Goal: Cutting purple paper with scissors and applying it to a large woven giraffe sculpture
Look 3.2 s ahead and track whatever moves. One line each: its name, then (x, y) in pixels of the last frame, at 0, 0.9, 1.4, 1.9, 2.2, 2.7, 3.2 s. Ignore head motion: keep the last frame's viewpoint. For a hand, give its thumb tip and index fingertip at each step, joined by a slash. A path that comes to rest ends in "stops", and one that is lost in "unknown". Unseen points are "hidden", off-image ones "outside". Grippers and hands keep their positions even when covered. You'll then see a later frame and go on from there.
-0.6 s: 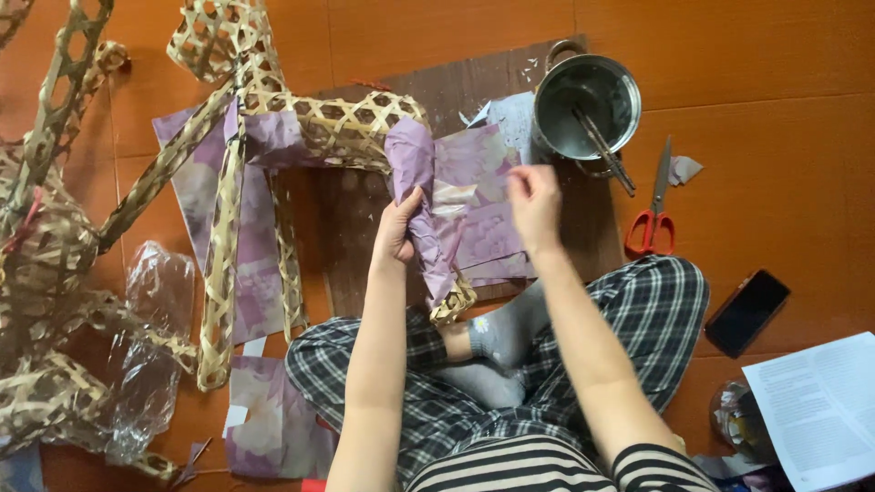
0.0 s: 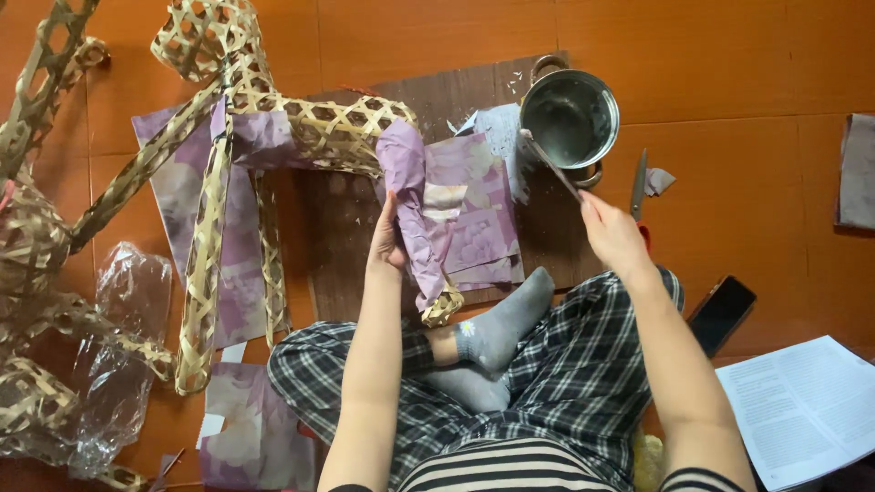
woven bamboo giraffe with purple paper: (317, 134) (323, 128) (327, 135) (325, 127) (288, 112) (292, 121) (292, 121)
pair of dark chopsticks: (558, 172) (475, 240) (526, 215) (513, 208) (517, 208) (595, 124) (577, 170)
left hand: (393, 187)/(417, 189) (408, 195)/(423, 185) (405, 197)/(427, 185) (418, 171)/(388, 156) (359, 170)/(336, 148) (442, 234)/(431, 216) (436, 255)/(419, 253)
right hand: (582, 209)/(576, 195) (518, 277)/(508, 252) (546, 259)/(543, 236) (538, 251)/(533, 229) (540, 247)/(542, 226) (601, 145)/(599, 140) (598, 204)/(586, 197)

